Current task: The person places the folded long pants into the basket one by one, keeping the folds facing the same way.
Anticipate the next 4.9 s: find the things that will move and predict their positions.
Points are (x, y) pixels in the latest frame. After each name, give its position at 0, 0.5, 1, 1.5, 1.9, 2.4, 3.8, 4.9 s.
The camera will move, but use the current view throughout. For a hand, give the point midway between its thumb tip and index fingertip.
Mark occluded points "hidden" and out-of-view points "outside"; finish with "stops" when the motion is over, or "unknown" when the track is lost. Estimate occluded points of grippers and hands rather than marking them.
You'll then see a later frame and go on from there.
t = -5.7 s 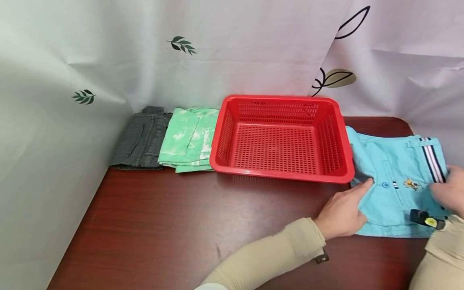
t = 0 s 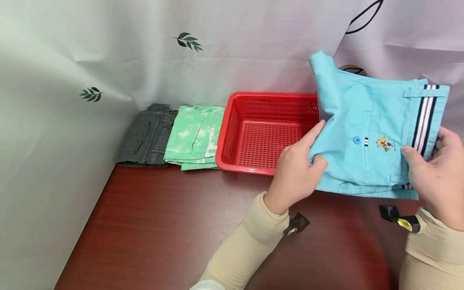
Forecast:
folded light blue pants: (372, 135) (363, 131) (352, 129) (337, 128) (325, 130) (315, 132) (299, 134) (297, 136)
left hand: (322, 138) (309, 134) (298, 131) (288, 128) (281, 127) (273, 126) (257, 124) (258, 123)
right hand: (423, 135) (413, 130) (398, 127) (380, 124) (367, 122) (357, 119) (335, 127) (324, 134)

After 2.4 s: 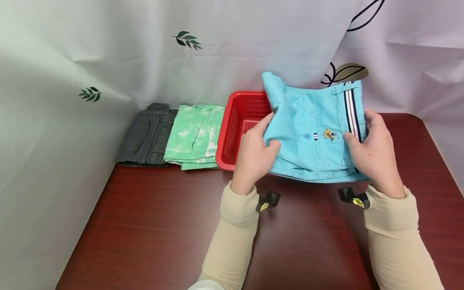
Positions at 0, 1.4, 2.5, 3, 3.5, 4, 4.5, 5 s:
folded light blue pants: (316, 131) (299, 133) (297, 135) (294, 140) stops
left hand: (273, 126) (258, 123) (258, 122) (260, 130) (257, 134) (256, 147) (256, 154) (257, 159)
right hand: (358, 118) (335, 125) (324, 133) (322, 137) (319, 145) (317, 151) (316, 151) (315, 155)

